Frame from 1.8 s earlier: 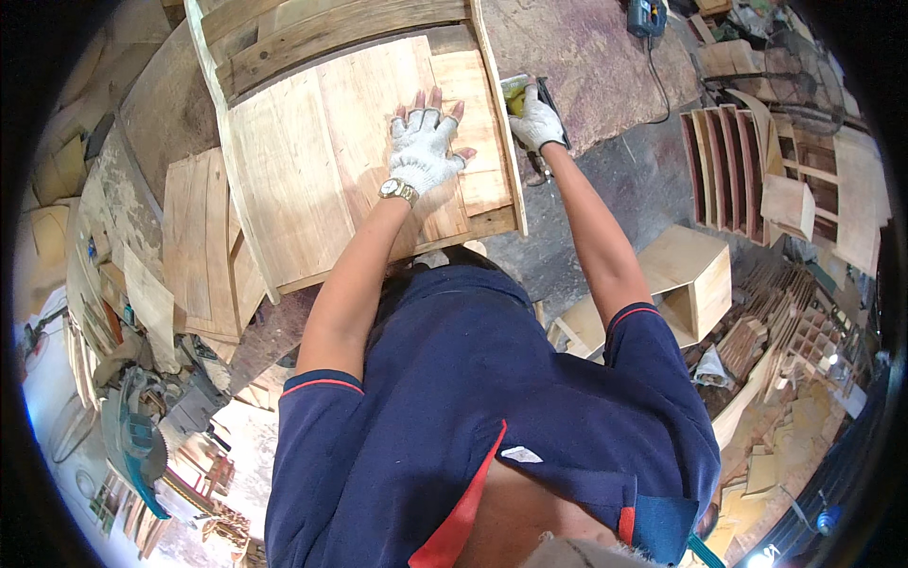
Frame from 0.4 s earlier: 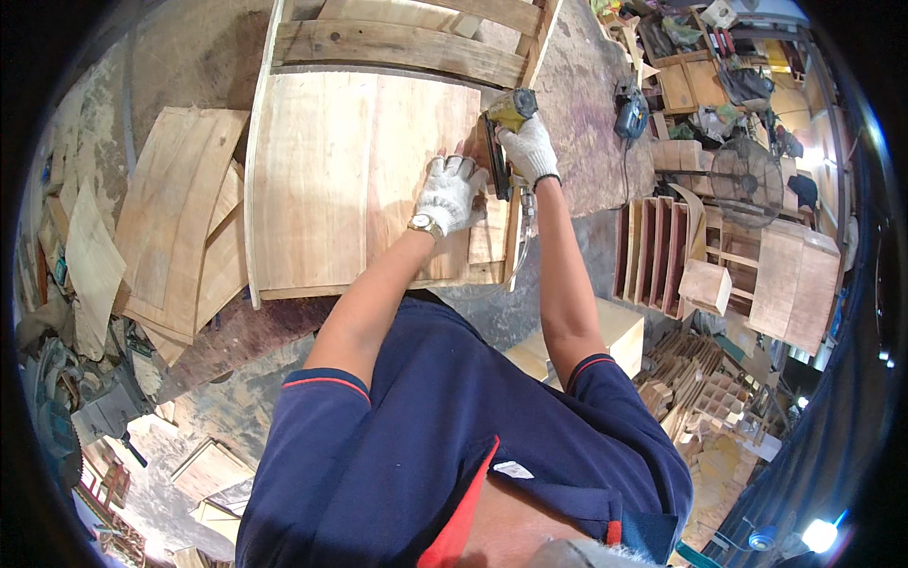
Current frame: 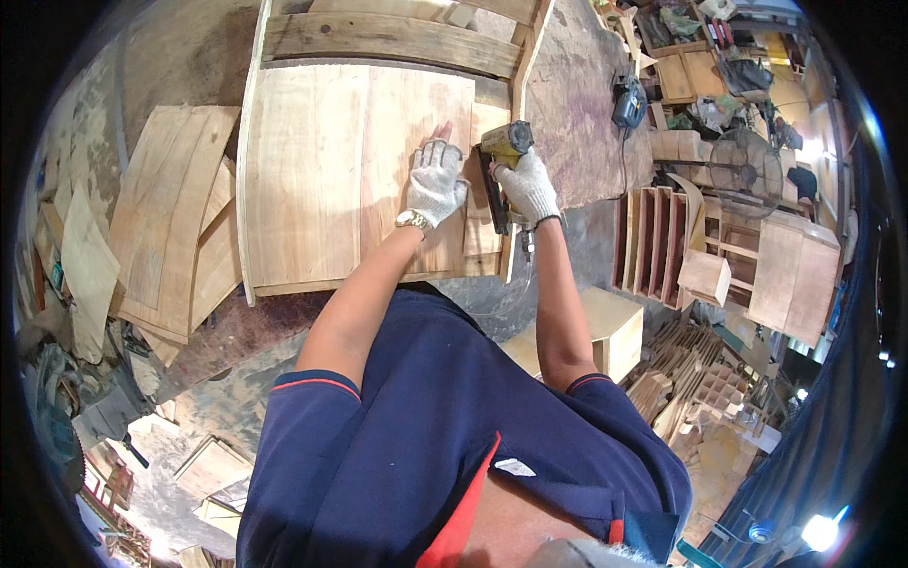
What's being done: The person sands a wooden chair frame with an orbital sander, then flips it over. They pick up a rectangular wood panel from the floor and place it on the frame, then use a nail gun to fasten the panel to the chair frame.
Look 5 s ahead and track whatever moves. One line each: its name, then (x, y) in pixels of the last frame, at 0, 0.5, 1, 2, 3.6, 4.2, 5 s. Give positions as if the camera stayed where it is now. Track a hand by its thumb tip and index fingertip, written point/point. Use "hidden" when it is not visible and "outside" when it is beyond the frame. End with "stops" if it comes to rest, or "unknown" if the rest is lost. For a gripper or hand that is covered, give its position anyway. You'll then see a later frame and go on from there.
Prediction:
yellow and black nail gun: (501, 163) (523, 187) (506, 184) (514, 258) (528, 257) (523, 206) (524, 198)
left hand: (458, 176)/(457, 153) (450, 173)/(450, 156) (449, 175)/(448, 157) (447, 170)/(450, 152) (447, 175)/(450, 156) (436, 168)/(437, 150) (430, 161)/(431, 147)
right hand: (494, 168)/(507, 153) (513, 188)/(524, 179) (499, 186)/(511, 173) (505, 259)/(516, 248) (513, 254)/(526, 249) (510, 208)/(526, 197) (508, 200)/(518, 190)

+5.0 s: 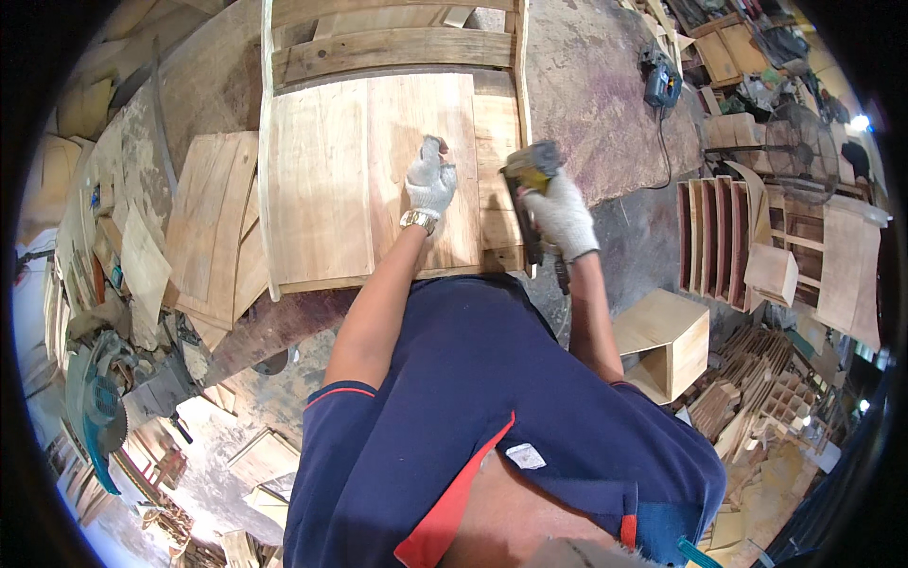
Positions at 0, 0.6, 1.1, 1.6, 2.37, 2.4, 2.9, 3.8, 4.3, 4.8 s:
yellow and black nail gun: (528, 185) (597, 131) (578, 143) (589, 147) stops
slatted wooden chair frame: (394, 85) (394, 85) (394, 85) (394, 85) (381, 95) (383, 97) (378, 114) (425, 83) (394, 77) (388, 82)
left hand: (445, 161)/(443, 147) (439, 158)/(440, 147) (474, 194)/(458, 177) (485, 217)/(456, 195) (416, 281)/(374, 305) (415, 284)/(375, 306) (394, 297)/(399, 308) (147, 257)/(165, 300) outside (177, 5)/(174, 7)
right hand: (522, 191)/(537, 180) (593, 149)/(603, 130) (559, 163)/(566, 133) (568, 170)/(584, 144) outside outside outside (685, 42)/(669, 47) (626, 187)/(610, 186) (613, 169)/(602, 174)

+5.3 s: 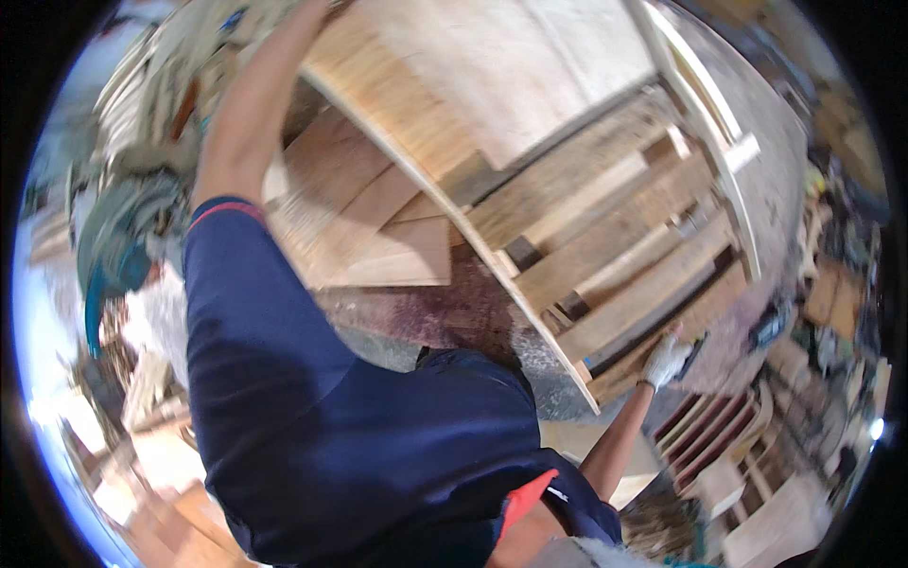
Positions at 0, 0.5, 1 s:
slatted wooden chair frame: (553, 156) (531, 121) (511, 113)
left hand: outside (246, 197)/(255, 200) (306, 186)/(295, 176)
right hand: (676, 323)/(677, 339) (659, 297)/(682, 316) (638, 285)/(674, 304)

